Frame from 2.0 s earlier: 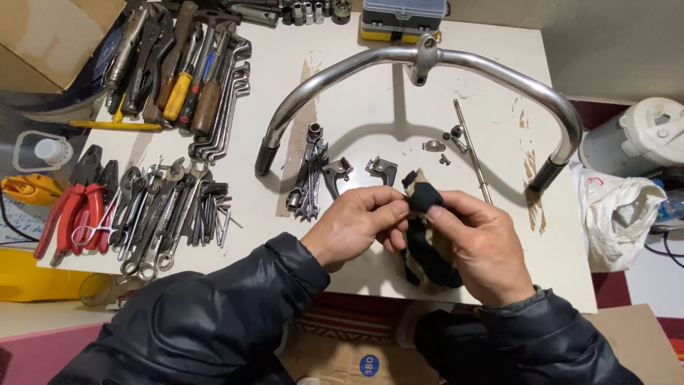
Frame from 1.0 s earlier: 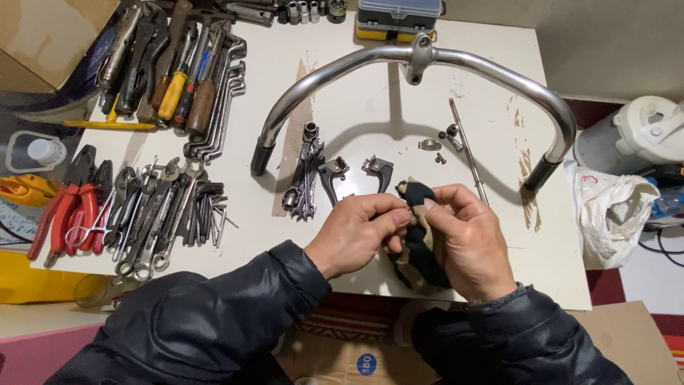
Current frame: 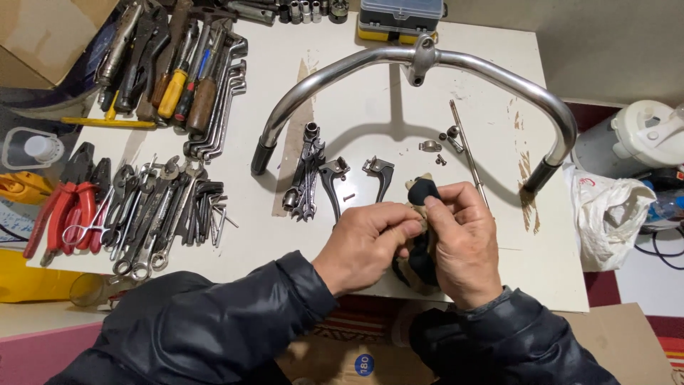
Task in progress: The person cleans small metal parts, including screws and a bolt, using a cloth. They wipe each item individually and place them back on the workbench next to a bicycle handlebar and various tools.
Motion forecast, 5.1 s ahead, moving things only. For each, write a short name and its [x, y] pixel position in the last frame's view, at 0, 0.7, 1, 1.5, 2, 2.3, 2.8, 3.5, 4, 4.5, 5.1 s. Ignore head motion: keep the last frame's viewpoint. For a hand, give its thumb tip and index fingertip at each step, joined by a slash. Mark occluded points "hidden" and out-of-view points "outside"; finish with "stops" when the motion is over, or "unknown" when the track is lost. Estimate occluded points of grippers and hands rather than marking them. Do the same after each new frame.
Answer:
black and tan cloth: [421, 237] [419, 240] [423, 238] [421, 242] [420, 242] [418, 235] [428, 232] [409, 244] [413, 233] [409, 217] [412, 215]
small metal clamp plate: [421, 220] [411, 210] [423, 222] [419, 220] [415, 217] [406, 199] [414, 203] [408, 204] [403, 205] [397, 201] [394, 190]
left hand: [418, 223]/[428, 229] [403, 207]/[415, 210] [419, 222]/[427, 226] [408, 225]/[422, 229] [410, 227]/[420, 226] [398, 198]/[410, 205] [404, 205]/[414, 211] [397, 221]/[411, 225] [396, 208]/[408, 206] [388, 205]/[402, 205] [384, 196]/[395, 196]
right hand: [432, 198]/[428, 196] [427, 203]/[429, 200] [427, 198]/[428, 198] [430, 201]/[428, 197] [427, 199]/[422, 199] [428, 196]/[421, 188] [453, 192]/[442, 191] [410, 215]/[407, 210] [425, 200]/[417, 187] [418, 174]/[415, 172] [429, 166]/[432, 157]

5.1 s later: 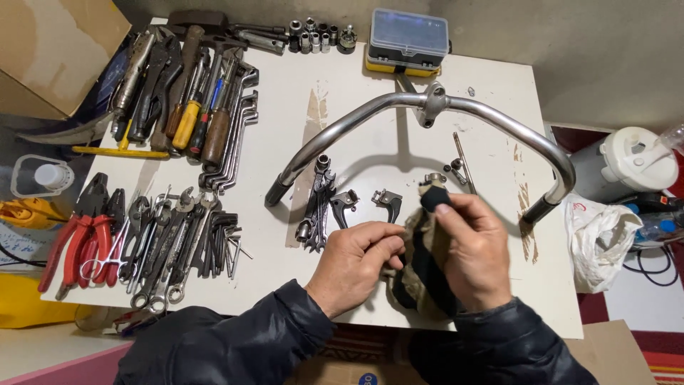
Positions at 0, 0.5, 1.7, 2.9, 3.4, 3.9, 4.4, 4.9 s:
black and tan cloth: [424, 255] [410, 260] [407, 263] [404, 266] stops
small metal clamp plate: [408, 233] hidden hidden hidden [396, 225] stops
left hand: [399, 240]/[409, 238] [399, 240]/[408, 235] [381, 235]/[399, 232] [384, 237]/[382, 253] [391, 235]/[401, 236] [382, 241]/[396, 241] [393, 229]/[402, 224] [392, 230]/[400, 224]
right hand: [440, 209]/[443, 201] [414, 224]/[415, 219] [407, 218]/[405, 223] [409, 224]/[408, 215] [399, 215]/[398, 208] [406, 211]/[402, 205] [415, 208]/[412, 202] [412, 217]/[408, 215]

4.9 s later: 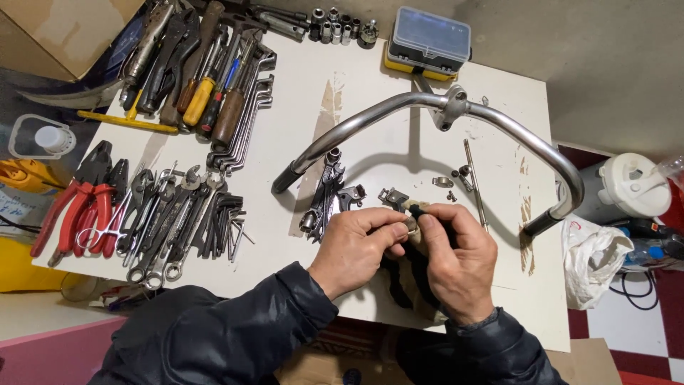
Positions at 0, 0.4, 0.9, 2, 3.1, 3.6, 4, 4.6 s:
left hand: [404, 229]/[413, 224] [409, 232]/[417, 227] [407, 232]/[415, 226] [403, 224]/[412, 223] [400, 215]/[409, 221] [403, 219]/[411, 227] [400, 216]/[408, 224] [406, 226]/[407, 237]
right hand: [427, 218]/[423, 215] [433, 208]/[430, 207] [427, 216]/[424, 215] [428, 217]/[424, 211] [445, 204]/[442, 203] [440, 212]/[436, 204] [431, 219]/[426, 212] [427, 228]/[426, 213]

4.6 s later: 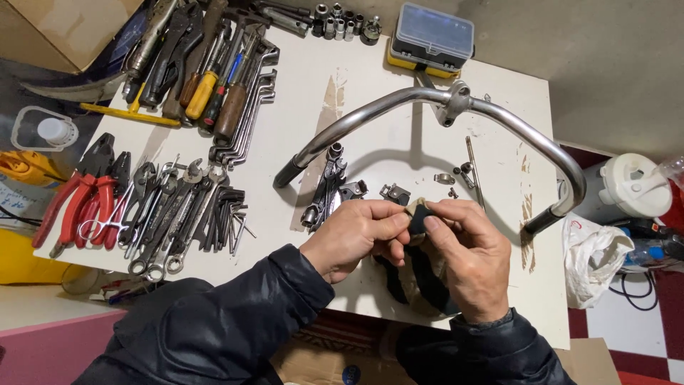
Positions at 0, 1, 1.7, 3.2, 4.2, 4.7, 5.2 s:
small metal clamp plate: [408, 214] [417, 229] [418, 227] [412, 211] [417, 228] [422, 235] [411, 218]
left hand: [409, 221]/[410, 232] [416, 228]/[419, 240] [411, 231]/[420, 232] [404, 216]/[414, 219] [409, 230]/[420, 230] [414, 236]/[427, 235] [414, 223]/[413, 212]
right hand: [430, 222]/[430, 207] [428, 218]/[426, 210] [432, 213]/[431, 199] [424, 249]/[419, 218] [441, 211]/[445, 197] [431, 216]/[432, 206] [431, 217]/[430, 214]

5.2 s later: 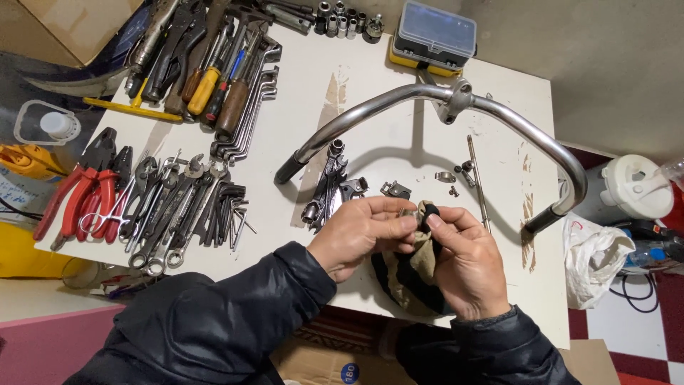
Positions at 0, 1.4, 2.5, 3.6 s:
left hand: [414, 220]/[413, 209] [392, 234]/[408, 229] [398, 235]/[419, 214] [400, 231]/[417, 221]
right hand: [431, 215]/[430, 211] [415, 225]/[415, 218] [415, 233]/[424, 229] [412, 225]/[419, 215]

